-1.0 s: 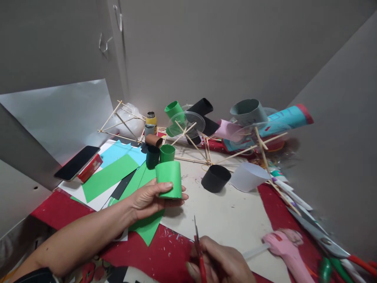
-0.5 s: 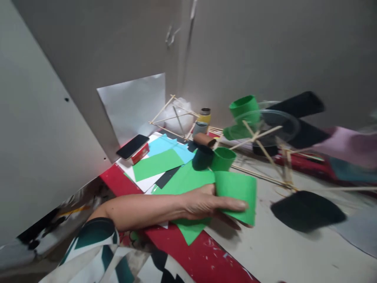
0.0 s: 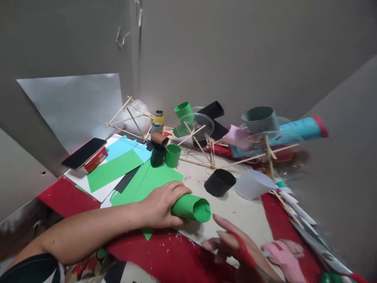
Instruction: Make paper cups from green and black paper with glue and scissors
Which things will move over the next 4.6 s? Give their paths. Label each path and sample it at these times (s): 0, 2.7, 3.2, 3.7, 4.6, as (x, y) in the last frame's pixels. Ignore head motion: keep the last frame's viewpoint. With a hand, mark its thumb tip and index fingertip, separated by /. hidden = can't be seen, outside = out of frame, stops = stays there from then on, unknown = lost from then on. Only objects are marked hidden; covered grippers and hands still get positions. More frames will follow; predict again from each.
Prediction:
large green paper cup: (191, 208) (192, 218) (186, 211) (183, 210) (164, 204)
left hand: (188, 225)/(195, 195) (182, 192)/(192, 200) (184, 196)/(195, 203) (181, 186)/(190, 193) (177, 179)/(183, 185)

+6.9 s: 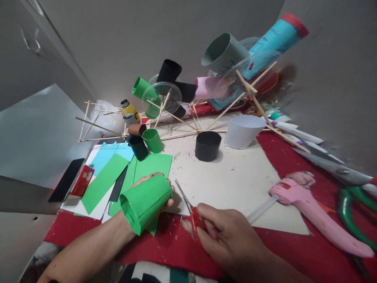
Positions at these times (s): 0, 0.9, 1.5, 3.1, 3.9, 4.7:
large green paper cup: (145, 204) (149, 173) (145, 162) (160, 186) (165, 222) (139, 214)
small red-handled scissors: (191, 211) (208, 218) (191, 221) (169, 182) (150, 223) (198, 224)
left hand: (155, 177)/(158, 176) (138, 161)/(147, 159) (131, 160)/(147, 158) (145, 165)/(162, 172) unknown
right hand: (188, 221)/(211, 235) (190, 225)/(196, 223) (181, 217)/(180, 190) (158, 190)/(158, 162) (159, 242)/(139, 202) (182, 234)/(210, 243)

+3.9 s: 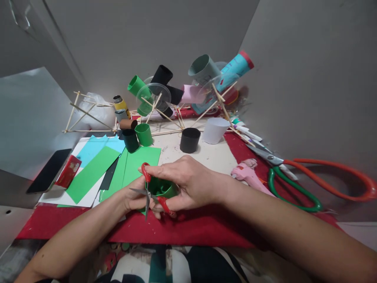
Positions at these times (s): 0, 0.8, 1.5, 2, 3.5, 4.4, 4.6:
large green paper cup: (162, 188) (137, 190) (145, 189) (135, 173) (121, 185) (136, 163) (133, 162)
small red-handled scissors: (150, 191) (185, 193) (180, 202) (179, 191) (173, 197) stops
right hand: (157, 205)/(140, 174) (174, 201)/(194, 206) (175, 214)/(194, 212) (183, 200)/(186, 194) (131, 174)/(105, 173) (130, 158)/(126, 150) (129, 156)/(126, 145)

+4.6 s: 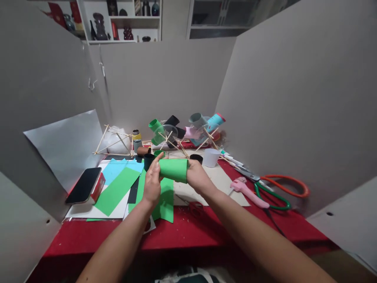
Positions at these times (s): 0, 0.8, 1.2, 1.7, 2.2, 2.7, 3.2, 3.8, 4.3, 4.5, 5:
large green paper cup: (174, 170) (184, 173) (190, 169) (189, 170) (189, 170) (196, 167) (180, 152) (171, 162) (177, 177) (180, 187) (182, 187)
small red-handled scissors: (192, 206) (192, 206) (192, 206) (192, 206) (192, 206) (192, 206) (192, 206) (193, 208) (210, 193) (213, 184) (200, 200)
left hand: (159, 162)/(162, 154) (173, 163)/(176, 160) (186, 158)/(185, 160) (177, 154)/(186, 157) (176, 155)/(186, 161) (204, 182)/(193, 156) (180, 157)/(182, 155) (184, 174)/(178, 162) unknown
right hand: (172, 165)/(166, 159) (192, 170)/(177, 169) (196, 166)/(183, 158) (193, 166)/(180, 162) unknown

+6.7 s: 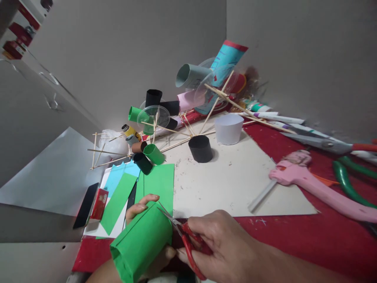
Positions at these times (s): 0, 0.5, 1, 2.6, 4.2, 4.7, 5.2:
large green paper cup: hidden hidden (141, 240) hidden (144, 220) (145, 218) (146, 216)
small red-handled scissors: (184, 235) (183, 233) (185, 232) (185, 230) (186, 226) stops
right hand: (181, 251)/(199, 258) (183, 248)/(194, 259) (181, 244)/(196, 258) (179, 247)/(192, 256) (179, 241)/(195, 253) (179, 234)/(201, 248) (178, 234)/(200, 248)

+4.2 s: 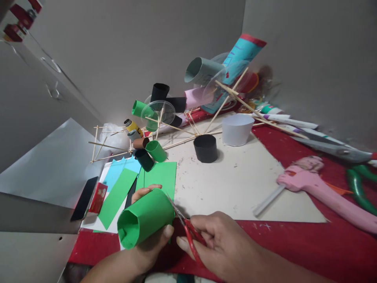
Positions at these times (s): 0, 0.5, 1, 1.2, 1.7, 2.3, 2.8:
large green paper cup: (145, 218) (146, 215) (147, 213) (145, 205) (145, 175) (173, 151) (185, 144)
small red-handled scissors: (187, 226) (187, 224) (188, 224) (191, 218) (194, 221) (210, 241) (205, 246)
right hand: (180, 241)/(195, 253) (181, 233)/(203, 249) (179, 233)/(201, 249) (179, 229)/(205, 243) (177, 235)/(210, 245) (186, 264)/(220, 268) outside/(228, 276)

